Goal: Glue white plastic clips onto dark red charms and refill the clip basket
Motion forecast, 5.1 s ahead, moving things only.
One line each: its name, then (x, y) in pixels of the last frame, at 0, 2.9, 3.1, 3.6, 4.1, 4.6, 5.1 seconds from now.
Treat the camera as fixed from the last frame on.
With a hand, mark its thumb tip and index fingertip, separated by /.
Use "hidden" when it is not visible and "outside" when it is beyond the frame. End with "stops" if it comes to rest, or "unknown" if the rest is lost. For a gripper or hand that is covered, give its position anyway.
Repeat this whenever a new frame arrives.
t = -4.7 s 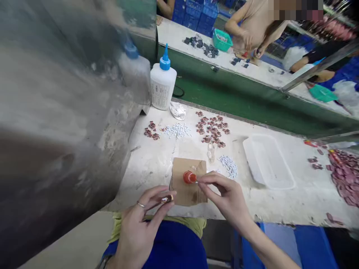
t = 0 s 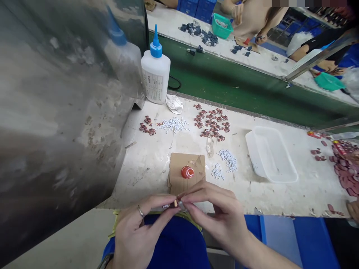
dark red charm: hidden hidden (158, 211) (154, 206) (151, 201) (167, 204) (169, 207)
small white plastic clip: hidden (195, 173) (194, 173) (195, 172) (195, 172) (184, 200) (178, 205)
right hand: (188, 205)/(183, 206) (201, 173)/(197, 174) (198, 174)/(194, 175) (199, 173)/(194, 174) (200, 173)/(196, 175) (190, 201)/(188, 203) (185, 208)/(177, 209)

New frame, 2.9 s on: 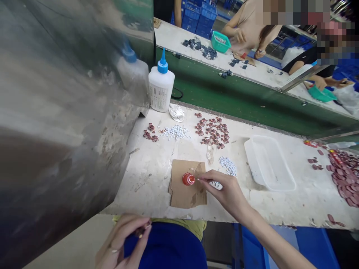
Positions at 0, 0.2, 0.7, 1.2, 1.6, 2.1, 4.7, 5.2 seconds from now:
dark red charm: hidden (160, 216) (157, 211) (154, 206) (170, 209) (172, 212) hidden hidden
small white plastic clip: (196, 179) (196, 179) (196, 178) (196, 178) (187, 205) (181, 211) hidden hidden
right hand: (202, 179)/(199, 180) (200, 180)/(195, 181) (200, 179)/(196, 180) (201, 180)/(197, 181) (192, 206)/(191, 208) (187, 213)/(181, 214) (223, 171)/(219, 171) (219, 172)/(216, 172)

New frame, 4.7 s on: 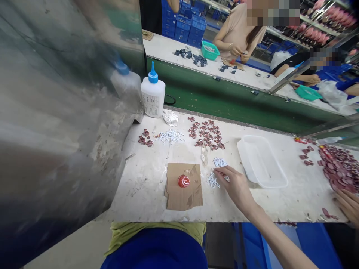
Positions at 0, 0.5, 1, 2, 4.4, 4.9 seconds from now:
small white plastic clip: hidden (211, 172) (190, 182) (183, 206) hidden hidden
right hand: (217, 171)/(213, 172) (213, 173)/(211, 174) (194, 182)/(191, 184) (189, 207)/(184, 208) (214, 174)/(212, 176) (209, 180)/(209, 180)

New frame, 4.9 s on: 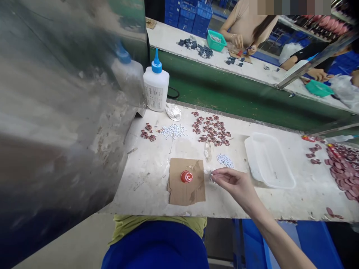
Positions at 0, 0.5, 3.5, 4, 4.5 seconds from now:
small white plastic clip: (211, 176) (192, 178) hidden hidden hidden
right hand: (213, 176)/(212, 176) (197, 179)/(191, 180) (215, 168)/(213, 173) (215, 166)/(214, 166) (204, 173)/(202, 174)

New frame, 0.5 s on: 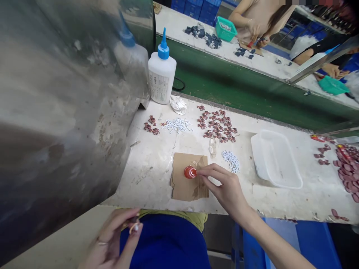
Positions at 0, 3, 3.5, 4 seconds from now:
right hand: (202, 174)/(196, 175) (220, 164)/(217, 169) (219, 162)/(218, 163) (208, 169)/(207, 170)

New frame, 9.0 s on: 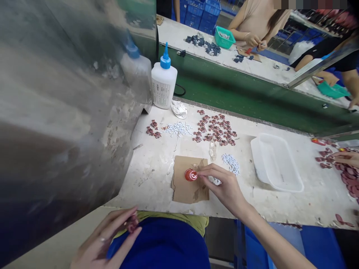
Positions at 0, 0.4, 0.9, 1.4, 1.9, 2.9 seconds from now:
dark red charm: hidden (167, 196) (178, 202) (181, 207) (183, 205) (188, 211)
small white plastic clip: (197, 174) (201, 180) (197, 197) (187, 205) (190, 206) (198, 209)
right hand: (203, 176)/(197, 177) (205, 181)/(202, 182) (202, 200)/(199, 200) (193, 209)/(188, 209) (194, 210)/(185, 207) (199, 218)/(196, 203)

